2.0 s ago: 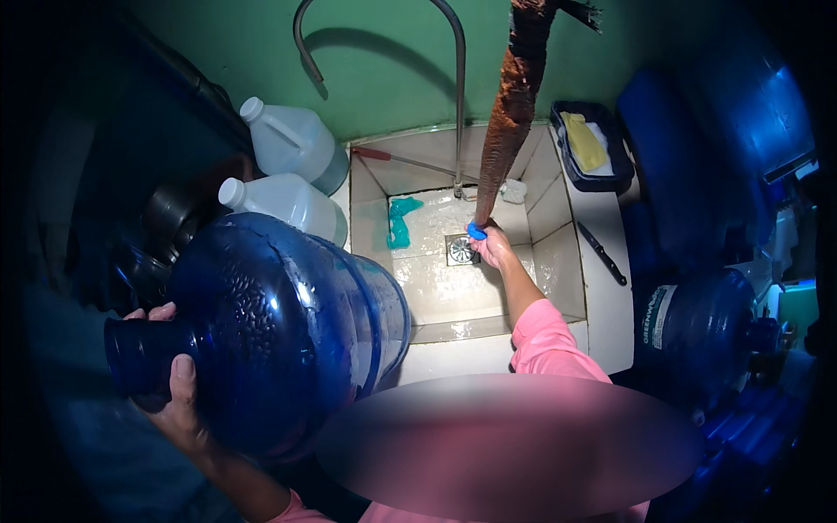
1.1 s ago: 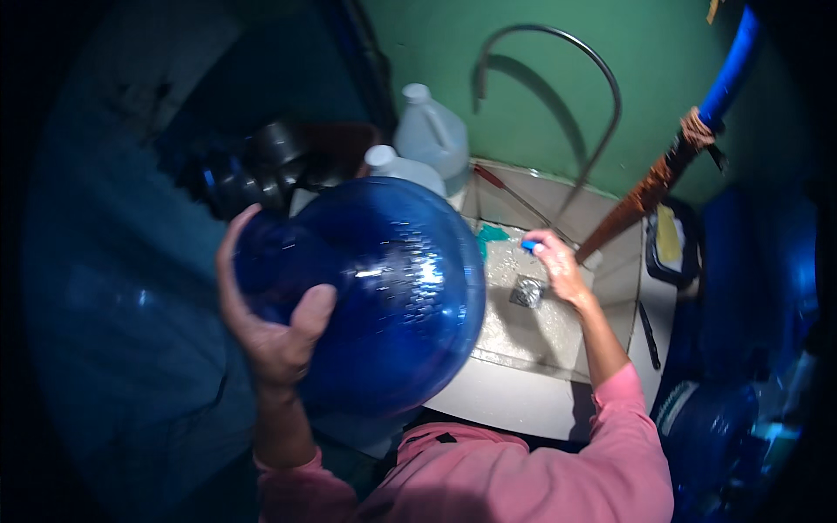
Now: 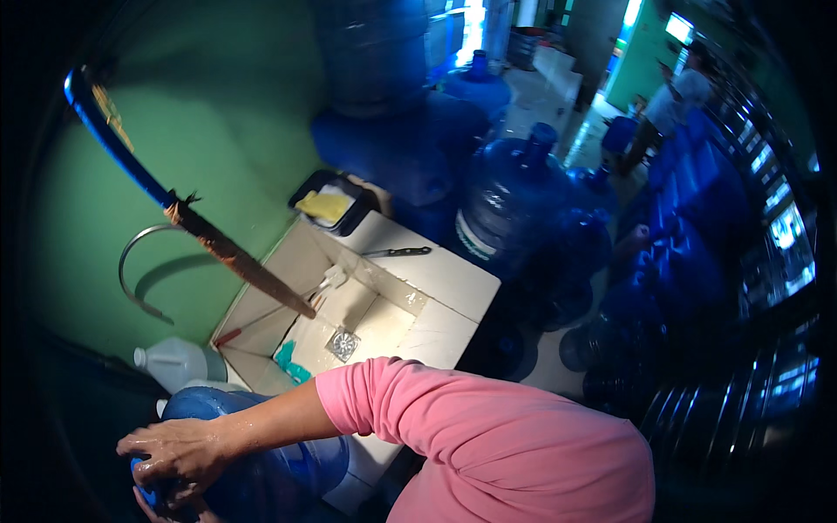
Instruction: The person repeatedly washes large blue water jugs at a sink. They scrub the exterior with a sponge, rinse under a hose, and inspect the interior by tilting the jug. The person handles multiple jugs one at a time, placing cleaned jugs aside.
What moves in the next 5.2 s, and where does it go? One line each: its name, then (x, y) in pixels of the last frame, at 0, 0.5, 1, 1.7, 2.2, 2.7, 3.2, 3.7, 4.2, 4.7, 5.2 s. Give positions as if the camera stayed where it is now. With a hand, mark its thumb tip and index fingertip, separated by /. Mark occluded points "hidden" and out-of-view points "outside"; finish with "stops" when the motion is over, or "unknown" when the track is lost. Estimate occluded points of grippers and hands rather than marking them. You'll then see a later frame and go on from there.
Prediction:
large blue water jug: (255, 458) (292, 427) (685, 502) (709, 345) (697, 329) (685, 331) (707, 315) (707, 315) hidden hidden hidden
blue jug cap: (144, 481) (268, 462) (702, 470) (721, 345) (712, 327) (704, 333) (707, 321) (707, 321) hidden hidden hidden
large blue water jug: (586, 199) (586, 199) (586, 199) (586, 199) (586, 199) (586, 199) (586, 199) (644, 236) (765, 254) (584, 349) (255, 379)
blue jug cap: hidden (603, 218) (603, 218) (603, 218) (603, 218) (603, 218) (603, 218) (597, 222) (553, 245) (445, 297) (225, 384)
left hand: (177, 489)/(134, 486) (205, 500)/(170, 453) (364, 365)/(361, 337) (451, 361)/(437, 343) (511, 346)/(488, 329) (504, 358)/(480, 346) (504, 384)/(478, 375) (484, 453)/(459, 454) (484, 398)/(464, 389) (369, 393)/(355, 368) (284, 388)/(259, 344)
right hand: (180, 503)/(147, 477) (284, 493)/(246, 428) (618, 443)/(680, 398) (708, 342)/(724, 343) (701, 329)/(715, 322) (691, 336)/(705, 330) (639, 275)/(652, 256) (584, 233)/(590, 216) (699, 226)/(711, 226) (786, 263)/(778, 201) (249, 387)/(230, 347)

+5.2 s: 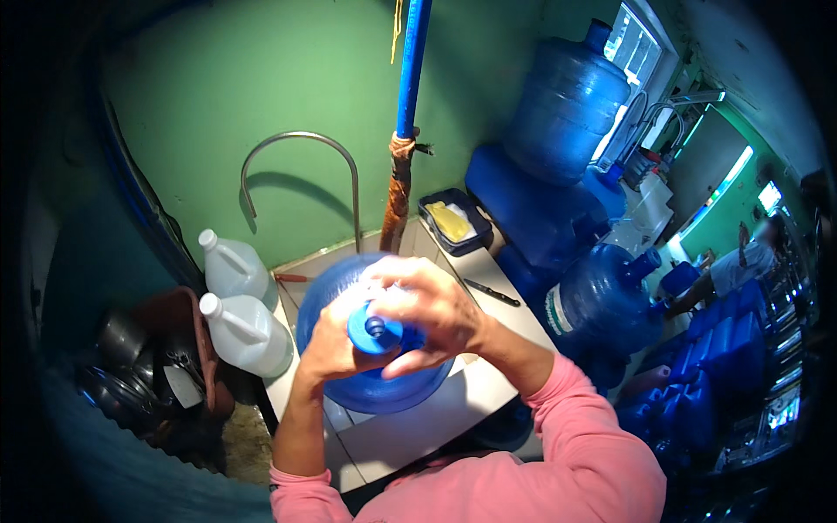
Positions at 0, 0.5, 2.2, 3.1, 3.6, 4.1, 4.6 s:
large blue water jug: (373, 337) (387, 342) (406, 340) (373, 336) (373, 344) (381, 335) (376, 337)
blue jug cap: (374, 328) hidden (434, 333) (402, 328) (409, 336) (381, 328) (317, 332)
yellow sponge: (450, 221) (450, 221) (422, 296) (449, 336) (443, 332) (438, 327) (424, 323)
blue hose with brown cloth-wrapped end: (396, 203) (386, 237) (404, 223) stops
left hand: (402, 358)/(396, 308) (397, 327)/(382, 309) (443, 343)/(428, 322) (419, 334)/(402, 317) (413, 344)/(399, 323) (400, 313)/(371, 308) (353, 321)/(333, 310)
right hand: (390, 342)/(399, 298) (365, 309)/(367, 303) (420, 310)/(412, 298) (422, 316)/(419, 325) (405, 343)/(402, 354) (430, 313)/(427, 311) (429, 319)/(425, 309)

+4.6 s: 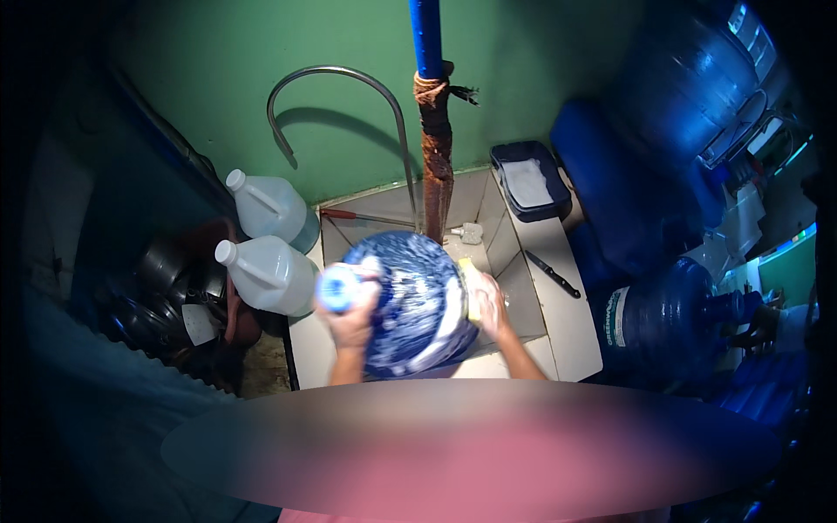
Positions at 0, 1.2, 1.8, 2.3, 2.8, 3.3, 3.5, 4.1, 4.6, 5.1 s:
large blue water jug: (403, 303) (414, 285) (413, 283) (422, 287) (428, 294) (428, 290) (429, 288) (432, 289) stops
blue jug cap: (337, 288) (417, 256) (415, 256) hidden hidden hidden (438, 258) hidden hidden hidden
yellow sponge: (471, 289) (524, 167) stops
blue hose with brown cloth-wrapped end: (435, 170) (443, 170) (446, 171) (408, 199) (411, 198) (379, 227) (412, 196) (423, 196) (398, 230) (407, 192)
left hand: (372, 287)/(353, 270) (432, 296)/(398, 265) (297, 323)/(299, 318) (440, 256)/(414, 234) (453, 279)/(427, 252) (443, 284)/(429, 256) (443, 282)/(419, 255) (454, 275)/(427, 241) (439, 277)/(423, 251) (466, 265)/(444, 247)
right hand: (475, 288)/(474, 274) (418, 225)/(425, 241) (441, 213)/(440, 212) (348, 273)/(362, 253) (401, 268)/(411, 253) (395, 287)/(407, 276) (420, 246)/(436, 248) (411, 262)/(420, 256) (426, 305)/(414, 270) (478, 207)/(482, 205)

